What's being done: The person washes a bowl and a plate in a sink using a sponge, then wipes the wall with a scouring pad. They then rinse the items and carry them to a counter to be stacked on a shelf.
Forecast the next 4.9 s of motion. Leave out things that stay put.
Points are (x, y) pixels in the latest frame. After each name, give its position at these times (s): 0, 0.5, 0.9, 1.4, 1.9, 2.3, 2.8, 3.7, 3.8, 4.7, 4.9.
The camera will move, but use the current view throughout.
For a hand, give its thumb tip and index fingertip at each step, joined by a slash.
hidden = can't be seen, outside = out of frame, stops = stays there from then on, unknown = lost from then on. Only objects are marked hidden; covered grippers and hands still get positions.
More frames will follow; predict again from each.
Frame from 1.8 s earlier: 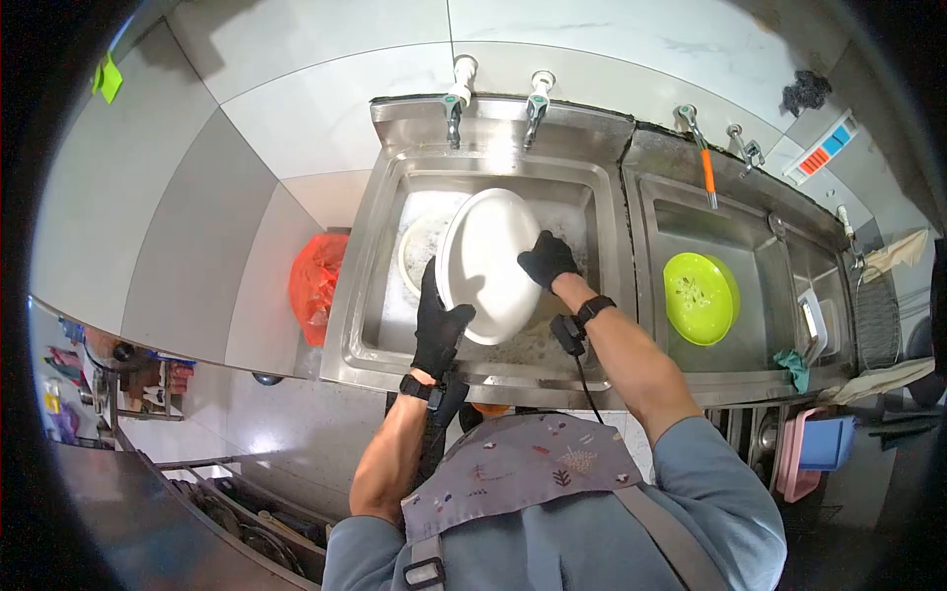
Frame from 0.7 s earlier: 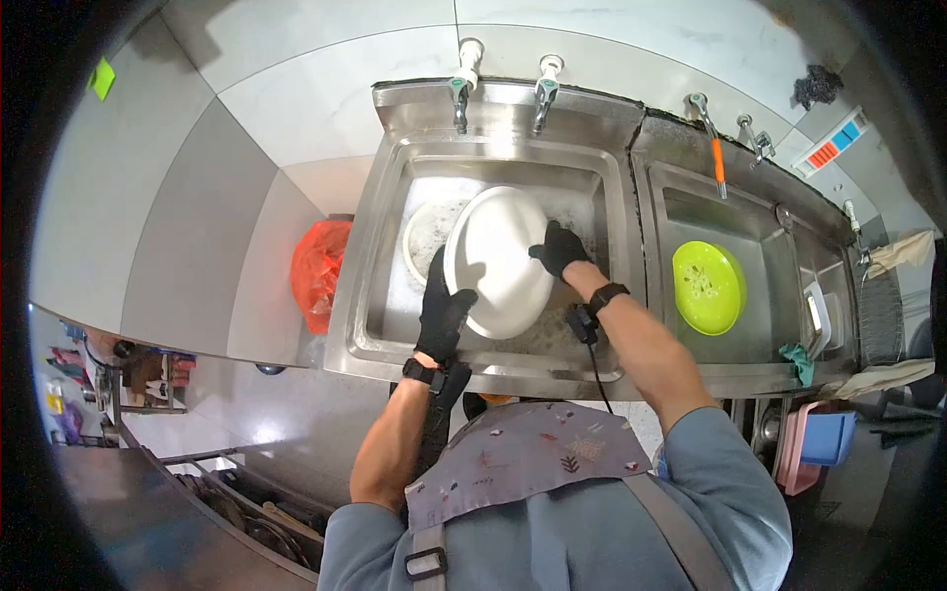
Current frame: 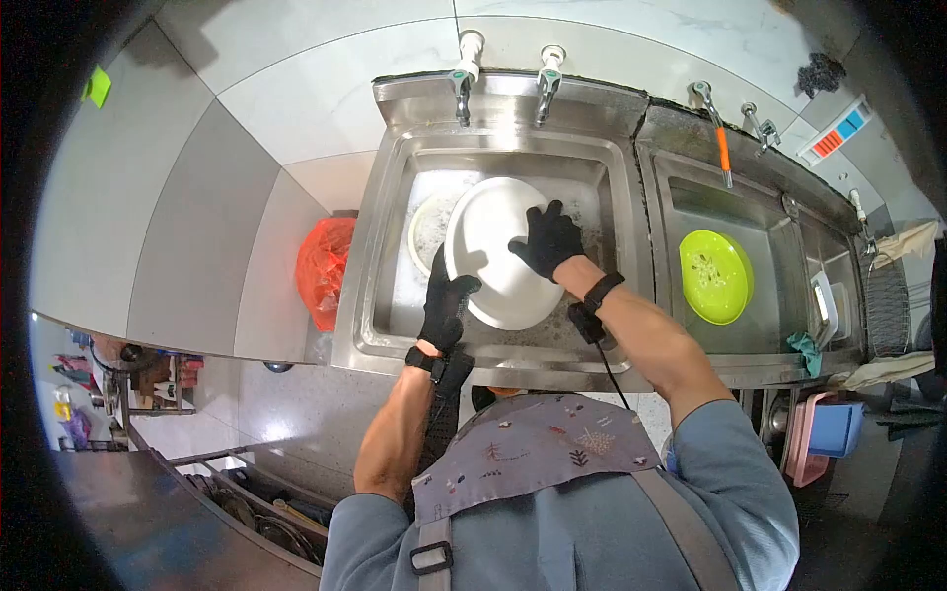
white plastic basin: (503, 253) (500, 249) (495, 246) (507, 252) (516, 269) (532, 291) (540, 274) (500, 239) (499, 234) (547, 204) (579, 191)
left hand: (474, 281)/(464, 242) (472, 279)/(459, 236) (459, 280)/(449, 241) (463, 285)/(455, 237) (463, 269)/(462, 253) (473, 289)/(472, 282) (472, 305)/(460, 305) (455, 272)/(445, 243) (453, 268)/(441, 237) (500, 199)/(494, 179) (534, 199)/(523, 183)
right hand: (512, 249)/(534, 213) (513, 251)/(537, 208) (543, 238)/(542, 199) (539, 224)/(554, 222) (553, 240)/(552, 228) (557, 253)/(557, 244) (579, 249)/(580, 245) (528, 295)/(533, 296) (529, 277)/(526, 281) (602, 233)/(606, 220) (623, 229)/(615, 220)

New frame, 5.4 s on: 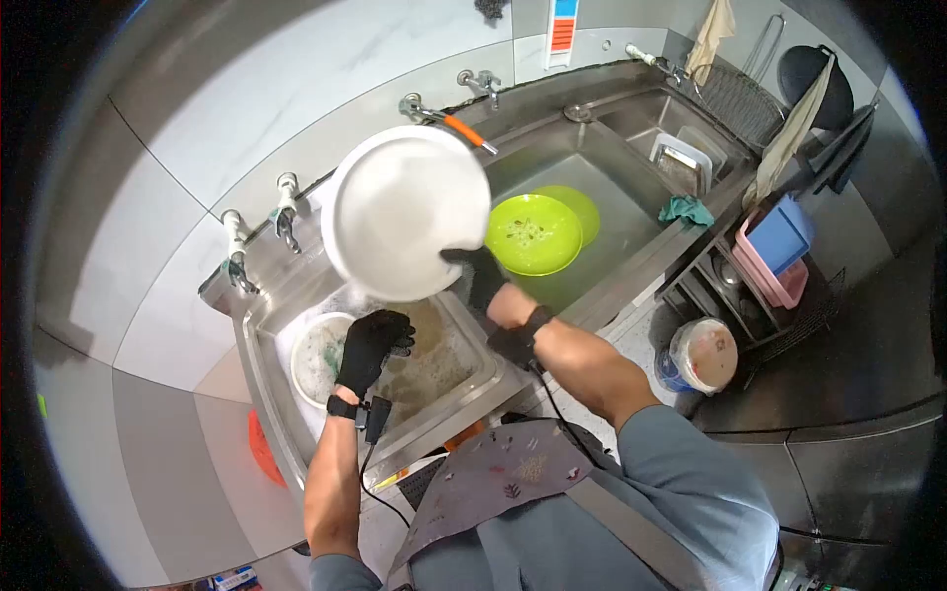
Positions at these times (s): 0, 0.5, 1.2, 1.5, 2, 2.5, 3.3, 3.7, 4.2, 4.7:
white plastic basin: (407, 214) (593, 154) (591, 206) (570, 222) stops
cream plastic basin: (326, 359) (326, 359) (326, 359) (326, 359) (326, 359) (337, 356) (362, 352) (368, 353) (369, 336) (344, 333)
cream plastic basin: hidden hidden hidden hidden hidden hidden (298, 360) (306, 359) (318, 355) (335, 368)
green and grey dishcloth: (334, 356) (334, 356) (334, 356) (334, 356) (334, 356) (361, 388) (364, 385) (345, 353) hidden hidden
left hand: (396, 322)/(405, 320) (339, 365)/(343, 360) (323, 395)/(329, 397) (318, 399)/(312, 407) (317, 393)/(322, 385) (320, 389)/(317, 388) (339, 384)/(335, 390) (349, 391)/(340, 389) (354, 361)/(347, 355) (346, 365)/(345, 371)
right hand: (446, 253)/(441, 240) (617, 178)/(613, 181) (625, 212)/(627, 211) (570, 161)/(573, 155) (333, 369)/(321, 337) (370, 383)/(364, 374) (350, 377)/(341, 375) (325, 332)/(329, 341) (338, 338)/(347, 337) (335, 330)/(339, 325)

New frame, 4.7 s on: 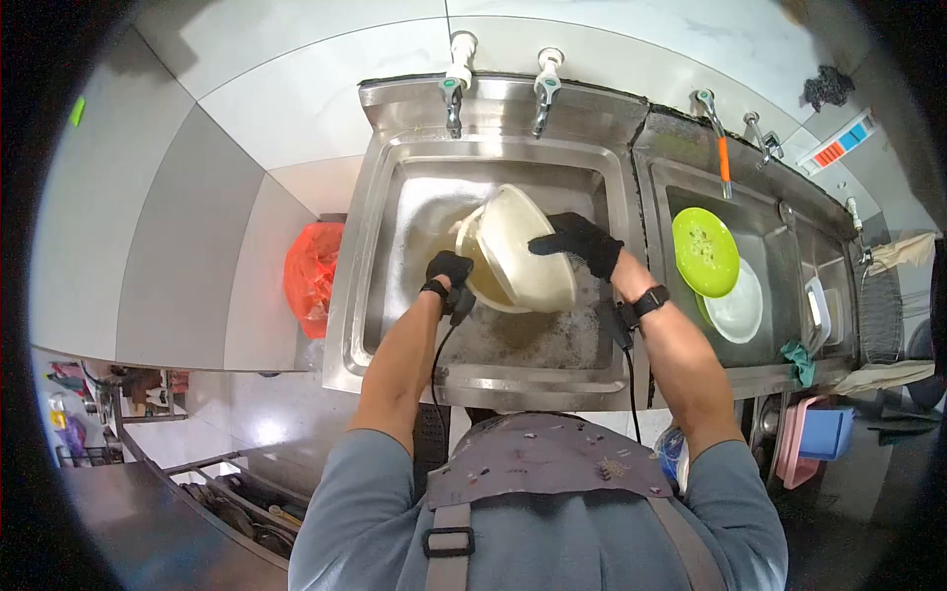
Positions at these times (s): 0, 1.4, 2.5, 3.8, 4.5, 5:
cream plastic basin: (525, 250) (438, 227) (504, 295) (502, 294) (495, 258) (492, 256)
cream plastic basin: (482, 272) (441, 239) stops
green and grey dishcloth: hidden (529, 272) (489, 248) (508, 252) (494, 277) (542, 260)
left hand: (470, 263)/(462, 265) (378, 245)/(372, 200) (461, 302)/(459, 274) (440, 287)/(442, 249) (435, 276)/(426, 242) (432, 275)/(423, 246)
right hand: (533, 248)/(529, 239) (516, 275)/(519, 256) (489, 251)/(494, 240) (529, 239)/(517, 227) (503, 278)/(506, 272) (555, 236)/(571, 225)

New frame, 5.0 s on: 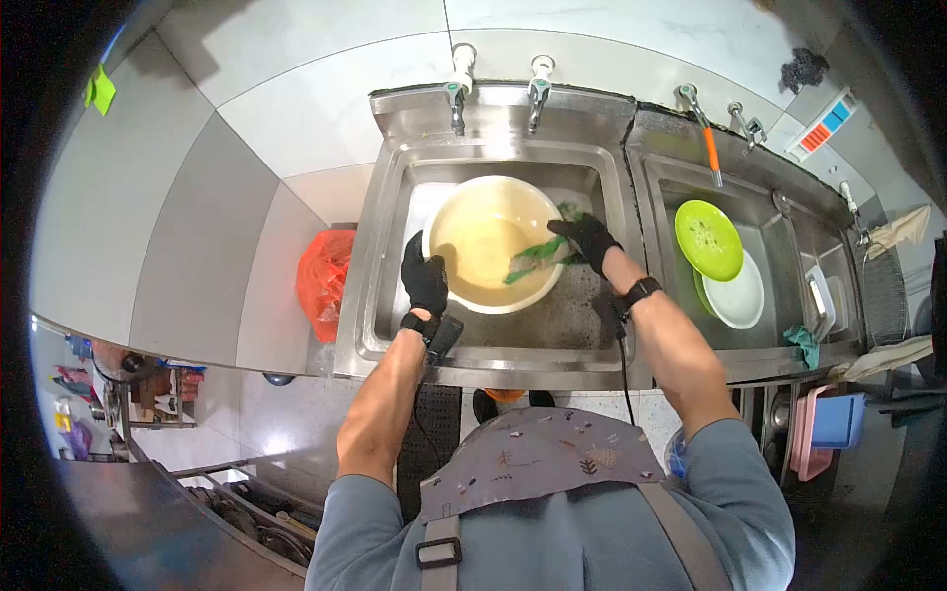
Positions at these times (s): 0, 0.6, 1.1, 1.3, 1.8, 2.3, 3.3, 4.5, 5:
cream plastic basin: (496, 244) (539, 267) (537, 294) (527, 295) (557, 264) (530, 250) (479, 241) (782, 269) (737, 286)
green and grey dishcloth: (545, 251) (567, 231) (577, 299) (560, 302) (582, 236) (582, 240) (615, 187) stops
left hand: (441, 259)/(432, 233) (454, 297)/(455, 280) (455, 311)/(455, 297) (457, 317)/(459, 304) (485, 305)/(487, 294) (469, 249)/(467, 247) (405, 244)/(405, 218) (694, 260)/(698, 244) (660, 254)/(660, 239)
right hand: (553, 223)/(569, 215) (577, 237)/(577, 211) (578, 267)/(580, 266) (565, 262)/(570, 265) (586, 238)/(587, 229) (575, 247)/(599, 221) (624, 190)/(638, 157) (812, 299)/(817, 290) (798, 251)/(805, 248)

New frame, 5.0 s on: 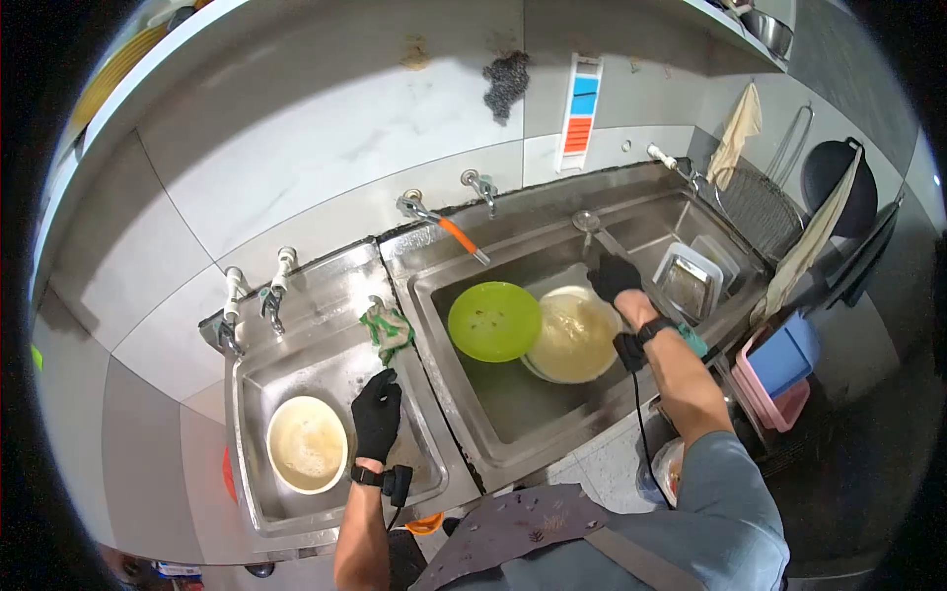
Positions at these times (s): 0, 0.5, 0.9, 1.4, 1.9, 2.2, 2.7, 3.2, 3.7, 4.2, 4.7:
cream plastic basin: (308, 443) (308, 443) (308, 443) (308, 443) (308, 443) (308, 443) (308, 443) (325, 433) (336, 428) (315, 414) (314, 410)
steel wool scourer: (505, 86) (506, 85) (509, 84) (513, 59) (513, 39) (542, 52) (406, 306) (303, 423) (347, 431) (337, 442) (328, 450)
left hand: (394, 389)/(391, 375) (338, 449)/(336, 441) (334, 483)/(331, 476) (340, 468)/(339, 460) (346, 466)/(343, 459) (350, 450)/(351, 444) (317, 469)/(309, 469) (301, 466)/(301, 466) (308, 441)/(313, 438) (294, 439)/(289, 430) (298, 434)/(297, 424)
right hand: (591, 270)/(602, 260) (504, 90)/(536, 73) (517, 84)/(528, 86) (529, 57)/(534, 52) (526, 36)/(533, 35) (556, 45)/(552, 49) (403, 287)/(395, 280) (299, 419)/(299, 405) (348, 432)/(346, 425) (330, 440)/(331, 438) (317, 441)/(312, 443)

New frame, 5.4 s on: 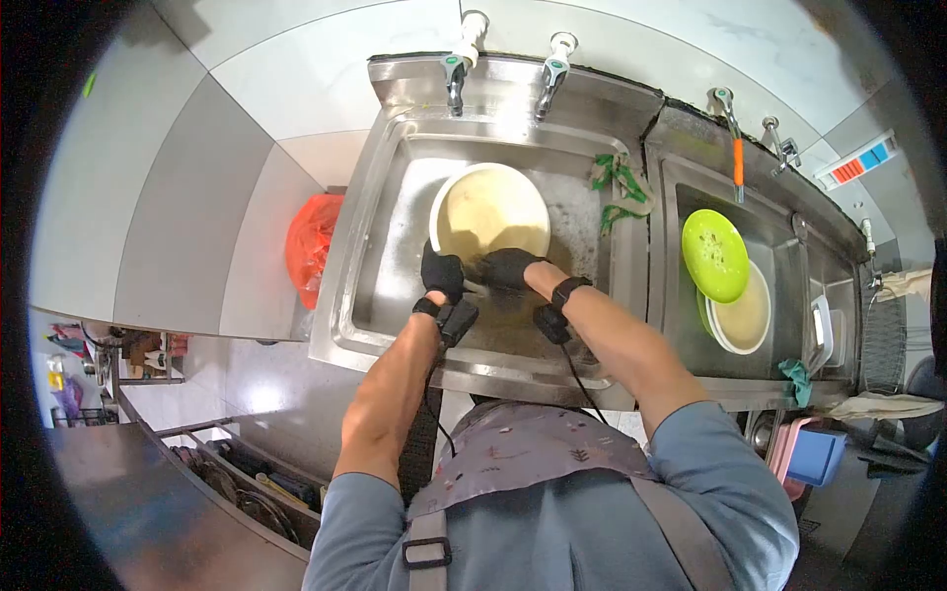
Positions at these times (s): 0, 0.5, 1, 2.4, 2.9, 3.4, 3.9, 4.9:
cream plastic basin: (490, 225) (488, 225) (485, 239) (501, 243) (504, 247) (504, 256) (493, 236) (495, 253)
steel wool scourer: (484, 276) (479, 278) (521, 234) (485, 250) (466, 242) (479, 248) (503, 238) (459, 242)
left hand: (454, 249)/(449, 235) (457, 244)/(453, 232) (442, 246)/(439, 227) (479, 296)/(474, 270) (489, 301)/(483, 267) (480, 282)/(478, 268) (445, 243)/(443, 210) (457, 258)/(451, 234)
right hand: (483, 271)/(480, 271) (472, 269)/(472, 275) (516, 236)/(526, 226) (489, 256)/(486, 241) (475, 238)/(469, 229) (484, 230)/(471, 225) (498, 244)/(500, 233) (465, 244)/(461, 232)

